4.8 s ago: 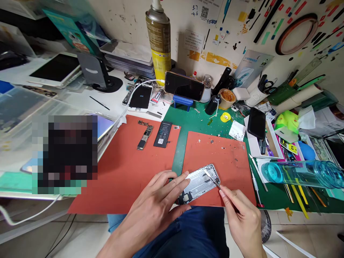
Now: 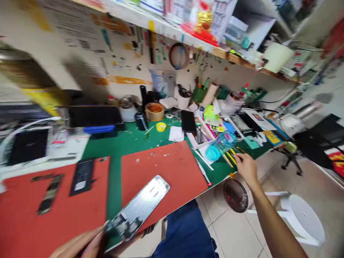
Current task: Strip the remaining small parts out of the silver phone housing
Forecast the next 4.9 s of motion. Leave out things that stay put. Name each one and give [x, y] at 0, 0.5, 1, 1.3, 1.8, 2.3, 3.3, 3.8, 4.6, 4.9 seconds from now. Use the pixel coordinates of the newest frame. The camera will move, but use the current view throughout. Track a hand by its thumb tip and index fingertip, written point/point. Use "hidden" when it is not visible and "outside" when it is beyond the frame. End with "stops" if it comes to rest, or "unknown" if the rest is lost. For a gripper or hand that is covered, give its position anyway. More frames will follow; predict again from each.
yellow cleaning brush: [233, 153] [207, 174] [131, 233] outside outside outside outside outside outside hidden
small metal phone bracket: hidden [96, 233] outside outside outside outside hidden hidden outside outside

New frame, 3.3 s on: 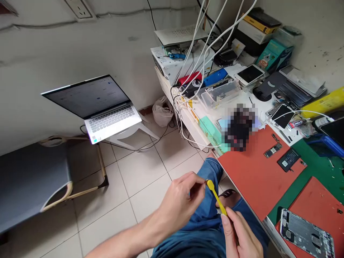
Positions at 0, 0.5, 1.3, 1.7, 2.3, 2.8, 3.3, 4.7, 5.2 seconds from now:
yellow cleaning brush: [218, 199] [227, 189] [227, 180] [224, 184] [224, 188] [224, 198] [221, 199] [218, 198] [225, 190]
small metal phone bracket: [205, 182] [205, 181] [209, 184] [210, 184] [209, 185] [206, 178] [207, 179] [206, 182] [207, 190]
left hand: [202, 184]/[205, 190] [201, 181]/[203, 187] [208, 181]/[208, 183] [209, 180]/[208, 179] [210, 182]/[209, 180] [207, 180]/[205, 176] [205, 182]/[205, 174] [207, 186]/[206, 169] [210, 192]/[207, 172]
right hand: [224, 217]/[220, 208] [221, 197]/[215, 204] [215, 186]/[210, 187] [216, 188]/[211, 189] [216, 189]/[212, 188] [222, 209]/[219, 198] [223, 212]/[222, 200] [228, 212]/[227, 201] [233, 204]/[233, 196]

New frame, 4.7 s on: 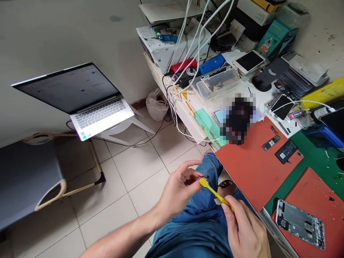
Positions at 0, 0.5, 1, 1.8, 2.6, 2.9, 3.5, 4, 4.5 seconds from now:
yellow cleaning brush: [216, 194] [223, 186] [239, 186] [211, 200] [222, 184] [221, 183] [218, 182] [218, 181] [218, 192]
small metal phone bracket: [203, 178] [205, 186] [205, 186] [208, 184] [211, 186] [210, 186] [209, 186] [209, 187] [201, 180]
left hand: [205, 183]/[203, 165] [208, 189]/[204, 168] [210, 189]/[206, 170] [215, 188]/[212, 184] [211, 184]/[212, 187] [206, 184]/[209, 190] [207, 185]/[208, 190] [209, 189]/[207, 192] [201, 183]/[201, 184]
right hand: [226, 207]/[225, 196] [231, 200]/[232, 192] [238, 197]/[239, 188] [220, 192]/[213, 190] [218, 187]/[214, 193] [218, 187]/[213, 191] [217, 187]/[212, 189] [216, 186]/[213, 189] [232, 207]/[229, 197]

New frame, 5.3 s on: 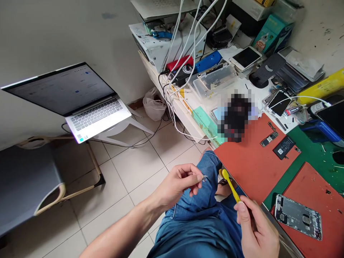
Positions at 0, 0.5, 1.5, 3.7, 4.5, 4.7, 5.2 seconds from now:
silver phone housing: [298, 217] [298, 217] [298, 217] [298, 217] [298, 212] [311, 216] [316, 218]
yellow cleaning brush: [233, 188] [218, 189] [222, 184] outside outside stops
small metal phone bracket: [204, 178] [205, 174] [205, 177] hidden [295, 209] [314, 215] [325, 227]
right hand: [238, 207]/[236, 200] [223, 203]/[220, 197] [230, 203]/[230, 196] outside [317, 232]/[325, 212] [328, 235]/[325, 223] [329, 231]/[318, 229]

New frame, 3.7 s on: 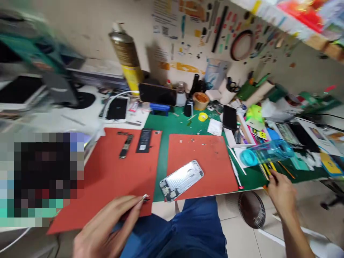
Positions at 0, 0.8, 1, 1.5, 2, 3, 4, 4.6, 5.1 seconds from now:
small metal phone bracket: hidden [152, 202] [170, 186] [185, 181] [182, 183] [196, 172] [225, 179] hidden hidden
right hand: [270, 175]/[267, 171] [193, 183]/[185, 166] [190, 183]/[185, 177] [188, 180]/[185, 186] [189, 182]/[182, 185] [200, 169]/[193, 170] [232, 183]/[227, 184] [286, 163]/[290, 160] [257, 179]/[255, 176]

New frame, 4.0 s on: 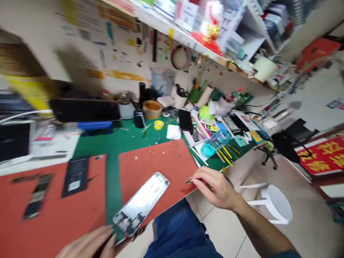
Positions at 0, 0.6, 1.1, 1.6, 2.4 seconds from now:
silver phone housing: [141, 204] [141, 204] [141, 204] [142, 208] outside
right hand: [196, 181]/[192, 184] [236, 146]/[238, 144] [217, 168]/[217, 166] [163, 200]/[147, 180] [115, 255]/[105, 210]

